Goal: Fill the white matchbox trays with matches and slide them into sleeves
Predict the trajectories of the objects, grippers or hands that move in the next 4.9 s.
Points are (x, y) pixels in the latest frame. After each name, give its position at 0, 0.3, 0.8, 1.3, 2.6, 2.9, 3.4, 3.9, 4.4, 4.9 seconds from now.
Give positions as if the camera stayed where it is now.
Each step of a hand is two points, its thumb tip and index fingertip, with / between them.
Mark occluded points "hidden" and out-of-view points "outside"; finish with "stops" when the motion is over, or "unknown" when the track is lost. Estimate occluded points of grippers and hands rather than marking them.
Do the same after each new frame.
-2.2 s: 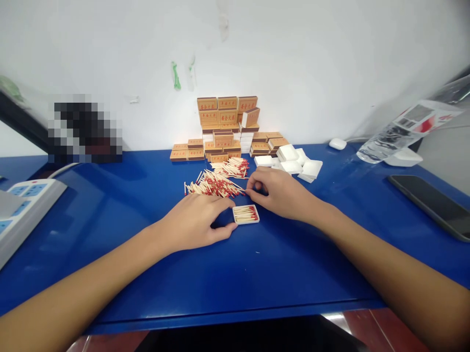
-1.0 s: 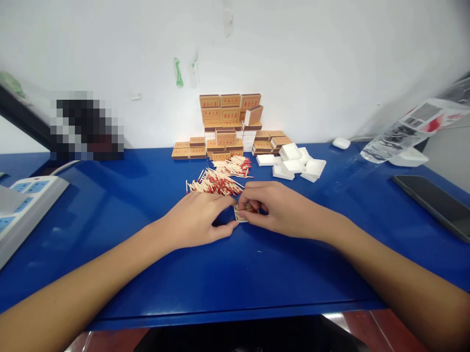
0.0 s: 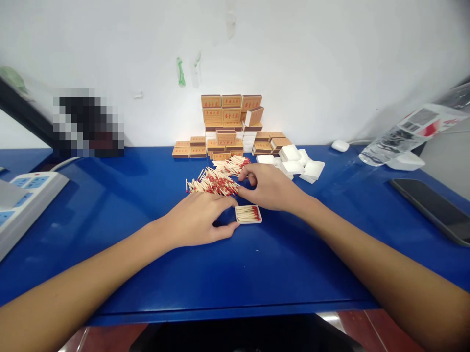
small bunch of red-tipped matches: (235, 187) (235, 187) (234, 185) (246, 190) (258, 193) (258, 192) (257, 191) (258, 193) (262, 194) (262, 194)
right hand: (240, 189)/(243, 184) (240, 194)/(242, 186) (234, 189)/(238, 186) (252, 194)/(257, 195) (276, 198)/(278, 201) (271, 193)/(274, 196) (263, 200)/(267, 201) (250, 196)/(258, 198) (260, 198)/(257, 199) (267, 193)/(272, 195)

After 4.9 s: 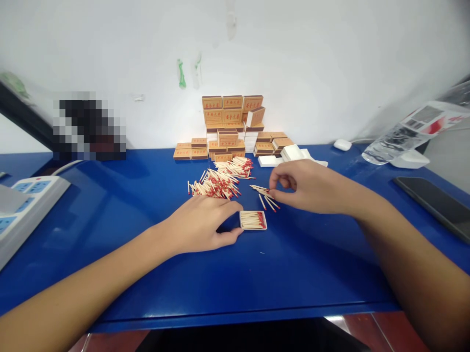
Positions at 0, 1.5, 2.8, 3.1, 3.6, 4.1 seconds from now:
right hand: (270, 194)/(276, 196) (272, 191)/(275, 194) (271, 193)/(274, 197) (264, 191)/(269, 194) (253, 188)/(260, 192) (261, 187)/(265, 188)

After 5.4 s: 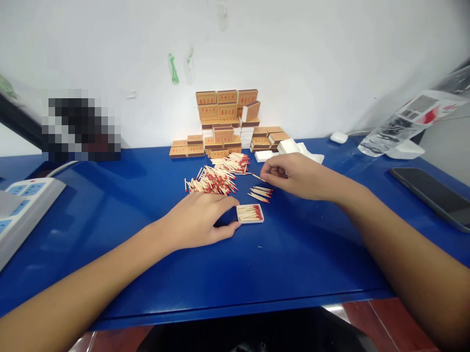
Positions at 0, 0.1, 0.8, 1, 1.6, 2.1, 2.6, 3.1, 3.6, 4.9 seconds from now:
small bunch of red-tipped matches: (261, 194) (261, 194) (256, 193) (259, 193) (261, 191) (261, 192) (249, 209) (249, 212) (249, 212) hidden
right hand: (263, 179)/(267, 184) (261, 176)/(265, 179) (255, 196)/(267, 194) (258, 196)/(268, 194) (259, 195)/(271, 194) (260, 196)/(270, 194) (253, 216)/(257, 212) (258, 208)/(258, 206) (254, 207)/(260, 210) (261, 213)/(266, 216)

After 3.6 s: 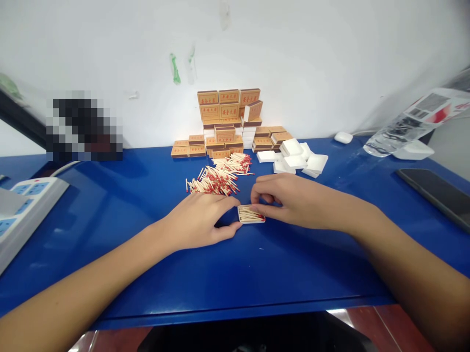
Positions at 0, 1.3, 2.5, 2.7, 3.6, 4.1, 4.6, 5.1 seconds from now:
right hand: (255, 208)/(262, 211) (263, 215)/(268, 218) (255, 214)/(263, 214) (258, 215)/(265, 216) (262, 213)/(267, 218) (253, 206)/(255, 210) (254, 209)/(261, 212) (256, 246)/(262, 250)

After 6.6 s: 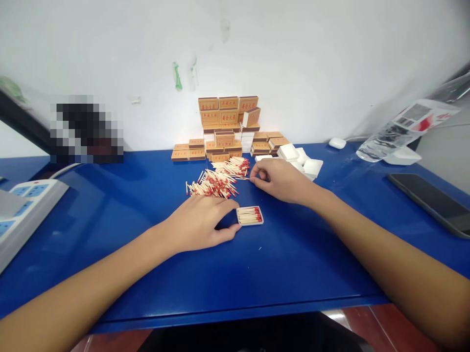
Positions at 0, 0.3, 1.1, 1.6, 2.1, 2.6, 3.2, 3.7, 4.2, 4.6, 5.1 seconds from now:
small bunch of red-tipped matches: (246, 178) (255, 183) (255, 185) (255, 187) (248, 211) hidden hidden hidden hidden hidden hidden
right hand: (255, 179)/(255, 181) (266, 185)/(266, 186) (245, 183)/(249, 184) (261, 192)/(268, 192) (257, 217)/(261, 215) (249, 212)/(256, 213) (253, 209)/(259, 211) (260, 208)/(265, 209) (252, 208)/(258, 210) (253, 204)/(256, 209) (298, 152)/(298, 155)

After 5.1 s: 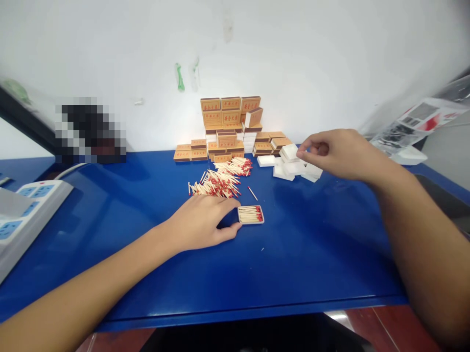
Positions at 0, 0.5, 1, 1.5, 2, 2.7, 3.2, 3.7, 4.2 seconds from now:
white matchbox tray: (250, 215) (250, 215) (250, 215) (250, 215) (250, 215) (250, 215) (255, 209) (261, 182) (259, 173)
orange matchbox sleeve: (281, 142) (279, 137) (240, 188) (237, 181) (240, 182) (240, 186) (239, 182) (238, 179) (239, 175)
left hand: (237, 225)/(239, 212) (241, 226)/(240, 212) (238, 201)/(233, 182) (239, 195)/(235, 176) (241, 196)/(236, 177) (242, 198)/(237, 180) (239, 193)/(235, 175) (233, 189)/(234, 170) (233, 188)/(234, 167)
right hand: (300, 154)/(301, 157) (273, 142)/(293, 136) (232, 191)/(255, 196) (264, 219)/(259, 205) (259, 207)/(261, 209) (254, 209)/(258, 214) (268, 212)/(265, 203) (271, 191)/(265, 178) (268, 182)/(263, 167)

